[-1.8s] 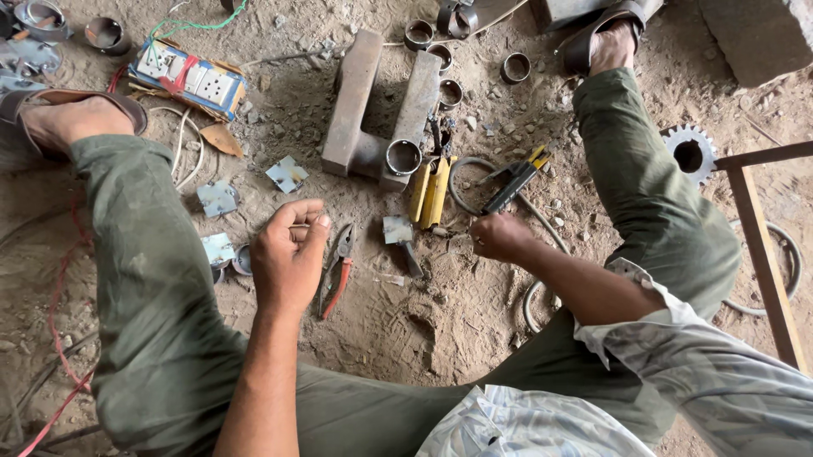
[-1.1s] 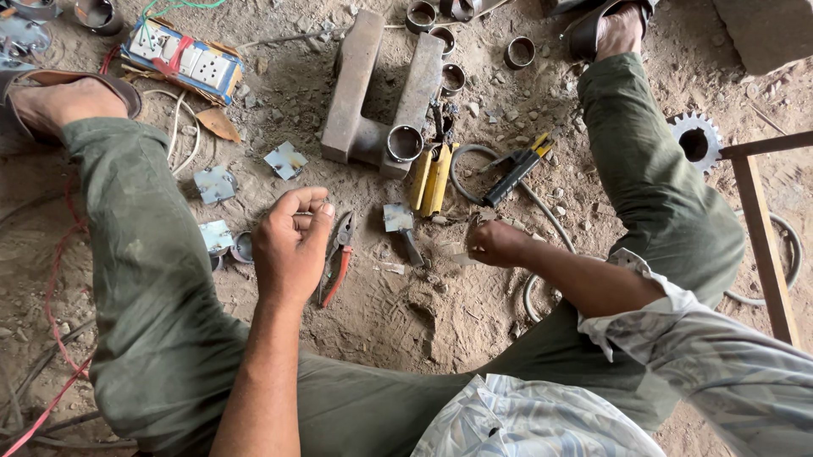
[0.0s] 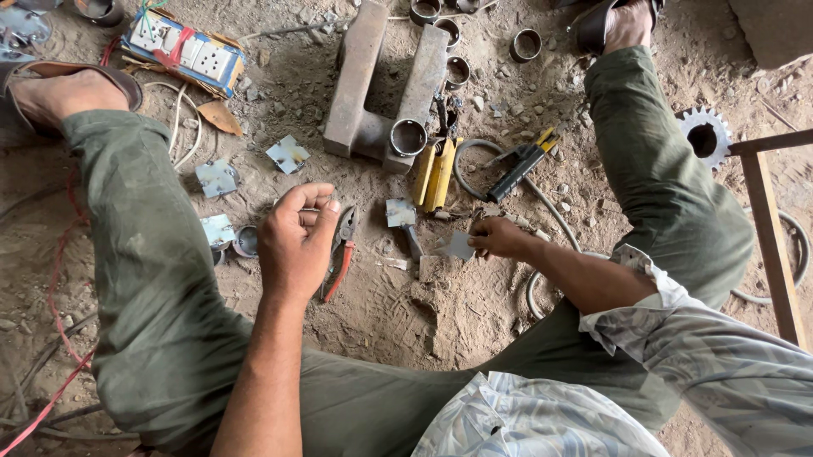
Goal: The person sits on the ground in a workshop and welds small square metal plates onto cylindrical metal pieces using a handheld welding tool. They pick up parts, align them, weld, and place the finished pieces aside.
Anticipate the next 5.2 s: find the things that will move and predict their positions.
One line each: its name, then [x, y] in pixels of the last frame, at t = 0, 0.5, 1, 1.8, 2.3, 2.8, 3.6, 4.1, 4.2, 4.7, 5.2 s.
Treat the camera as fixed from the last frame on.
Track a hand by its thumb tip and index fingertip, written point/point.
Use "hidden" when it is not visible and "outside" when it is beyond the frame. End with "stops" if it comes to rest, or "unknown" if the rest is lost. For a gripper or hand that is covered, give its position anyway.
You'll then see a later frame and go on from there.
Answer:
square metal plate: hidden hidden hidden hidden hidden [434, 261] [391, 129] stops
square metal plate: [460, 245] [457, 236] [441, 255] [437, 244] [458, 227] [480, 209] stops
dark square metal plate: hidden hidden [425, 258] [411, 271] stops
left hand: [333, 203]/[329, 190] [335, 205]/[330, 192] [338, 207]/[334, 193] [341, 208]/[335, 194] [345, 211]/[338, 205] [349, 208]/[342, 189] [381, 158]/[374, 99] [385, 155]/[385, 109] stops
right hand: [470, 241]/[468, 245] [466, 238]/[466, 239] [447, 254]/[451, 258] [446, 234]/[452, 242] [458, 231]/[456, 217] [433, 245]/[433, 242] [402, 136]/[411, 104] [405, 156]/[402, 116] [406, 152]/[400, 113] [404, 158]/[405, 102] [405, 156]/[407, 96]

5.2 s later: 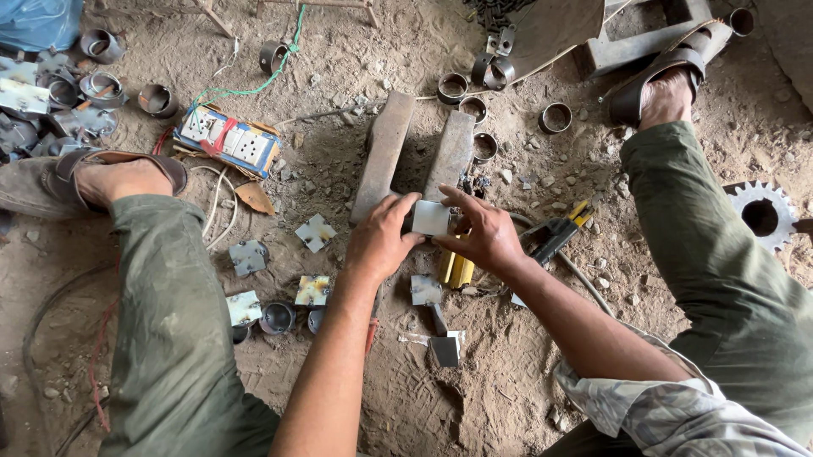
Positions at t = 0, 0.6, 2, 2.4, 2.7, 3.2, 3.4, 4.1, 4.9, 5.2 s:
left hand: [421, 240]/[414, 195] [423, 241]/[413, 197] [423, 238]/[412, 195] [424, 239]/[413, 196] [422, 238]/[413, 196] [419, 237]/[413, 196] [419, 237]/[414, 195] [419, 237]/[413, 194] [413, 238]/[406, 195] [394, 231]/[390, 183]
right hand: [439, 242]/[443, 185] [441, 240]/[442, 181] [441, 241]/[447, 181] [440, 241]/[448, 182] [439, 240]/[448, 179] [436, 242]/[448, 180] [436, 241]/[447, 181] [437, 241]/[447, 182] [436, 250]/[450, 184] [464, 240]/[480, 175]

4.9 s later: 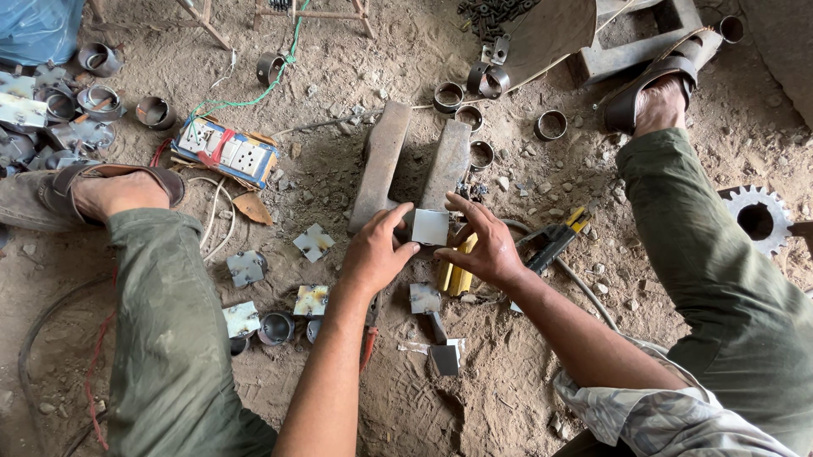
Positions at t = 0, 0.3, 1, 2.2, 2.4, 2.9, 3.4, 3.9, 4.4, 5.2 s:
yellow and black electrode holder: [559, 239] [559, 239] [559, 239] [544, 237] [545, 240] [530, 228] [480, 314] [471, 335] [495, 293] [531, 275]
left hand: [415, 248]/[407, 205] [396, 241]/[391, 194] [369, 314]/[376, 312] [390, 315]/[388, 290] [398, 314]/[396, 292] [415, 314]/[412, 285] [416, 320]/[399, 282] [425, 322]/[411, 306] [409, 310]/[394, 290] [416, 320]/[411, 302]
right hand: [438, 259]/[451, 193] [465, 249]/[481, 184] [539, 269]/[539, 273] [530, 247]/[538, 265] [528, 250]/[535, 264] [530, 257]/[516, 238] [528, 328]/[471, 328] [497, 390]/[461, 350] [503, 333]/[493, 311] [532, 307]/[544, 300]

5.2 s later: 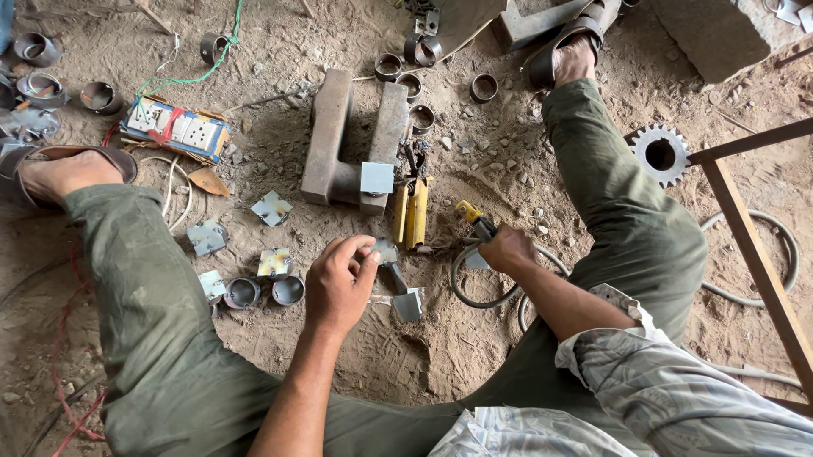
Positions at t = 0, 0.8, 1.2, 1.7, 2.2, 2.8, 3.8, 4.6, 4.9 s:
yellow and black electrode holder: [481, 225] [483, 223] [483, 221] [455, 225] [421, 256] [417, 256] [470, 170] stops
left hand: [375, 255]/[370, 242] [375, 256]/[370, 244] [376, 257]/[371, 245] [376, 256]/[370, 241] [371, 251]/[366, 249] [364, 246]/[360, 244] [392, 295]/[386, 298] [384, 290]/[382, 284] [391, 279]/[390, 277]
right hand: [485, 251]/[495, 245] [485, 248]/[495, 246] [483, 245]/[495, 245] [455, 247]/[458, 245] [427, 285]/[427, 265] [425, 283]/[427, 253] [463, 182]/[463, 179] stops

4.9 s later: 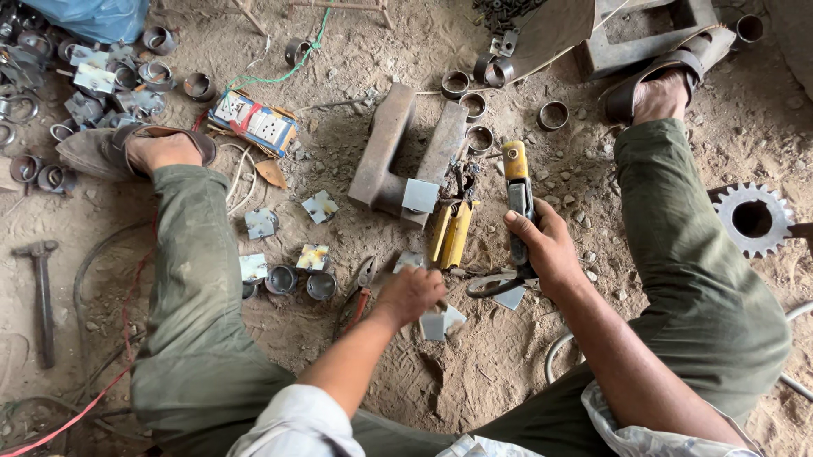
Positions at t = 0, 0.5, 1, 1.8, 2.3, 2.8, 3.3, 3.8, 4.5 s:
yellow and black electrode holder: [518, 199] [520, 198] [505, 203] [476, 208] [471, 209] [466, 209] stops
steel chisel: [438, 302] [426, 271] [405, 228] [421, 221] stops
left hand: [426, 290]/[425, 288] [412, 260]/[423, 266] [409, 249]/[411, 255] [421, 229]/[417, 220] [419, 233]/[414, 225] stops
right hand: [506, 215]/[514, 205] [507, 216]/[516, 206] [492, 224]/[507, 212] [464, 238]/[493, 204] [458, 240]/[489, 207] [454, 243]/[488, 206] [454, 247]/[490, 209] stops

